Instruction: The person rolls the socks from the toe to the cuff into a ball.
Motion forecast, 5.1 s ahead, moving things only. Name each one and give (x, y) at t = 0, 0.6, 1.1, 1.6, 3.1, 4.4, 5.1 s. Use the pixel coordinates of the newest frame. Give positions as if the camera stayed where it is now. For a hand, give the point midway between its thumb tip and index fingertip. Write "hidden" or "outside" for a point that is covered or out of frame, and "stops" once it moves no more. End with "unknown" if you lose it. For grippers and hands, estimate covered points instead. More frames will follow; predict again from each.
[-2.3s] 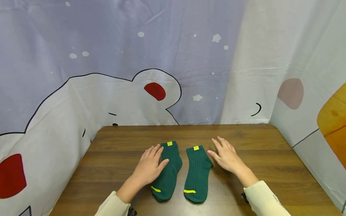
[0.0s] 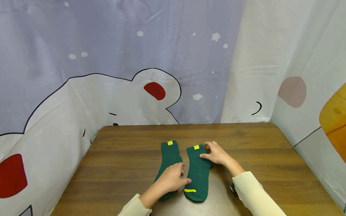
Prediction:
green sock with yellow tag: (198, 173) (198, 173) (199, 173) (200, 171) (193, 172) (180, 168) (173, 165)
left hand: (186, 171) (188, 178) (191, 182) (190, 180) (180, 182) (169, 177) (161, 174)
right hand: (200, 149) (199, 150) (199, 151) (200, 151) (196, 147) (186, 142) (179, 140)

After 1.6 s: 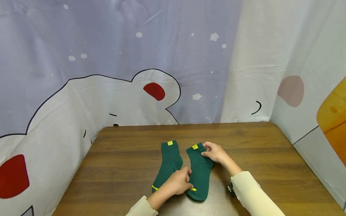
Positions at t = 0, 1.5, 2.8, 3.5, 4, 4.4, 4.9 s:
green sock with yellow tag: (200, 171) (193, 172) (180, 167) (173, 165) (170, 165) (169, 166) (169, 168)
left hand: (190, 179) (180, 182) (169, 177) (161, 173) (158, 173) (158, 175) (158, 176)
right hand: (200, 151) (195, 147) (186, 142) (179, 140) (176, 141) (173, 141) (172, 143)

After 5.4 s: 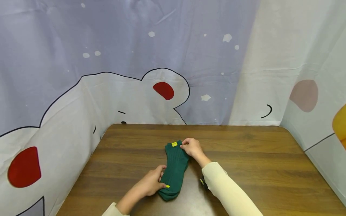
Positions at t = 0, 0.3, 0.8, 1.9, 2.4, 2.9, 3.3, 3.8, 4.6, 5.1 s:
left hand: (165, 176) (166, 175) (165, 179) (163, 188) (162, 189) (162, 190) (163, 193) (162, 194) (162, 188) (163, 189)
right hand: (179, 145) (181, 146) (180, 153) (173, 180) (171, 189) (170, 194) (169, 197) (168, 196) (173, 191) (173, 192)

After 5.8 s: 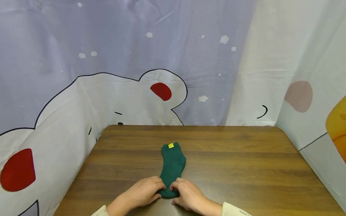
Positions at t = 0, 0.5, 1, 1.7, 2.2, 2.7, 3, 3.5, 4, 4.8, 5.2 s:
green sock with yellow tag: (168, 194) (168, 189) (169, 189) (171, 189) (170, 188) (169, 186) stops
left hand: (161, 191) (162, 187) (162, 186) (163, 188) (162, 186) (163, 184) (163, 183) (162, 184) (163, 186) (164, 181) (164, 181)
right hand: (169, 196) (170, 189) (173, 187) (171, 190) (171, 189) (172, 186) (173, 184) (173, 183) (172, 187) (173, 182) (173, 184)

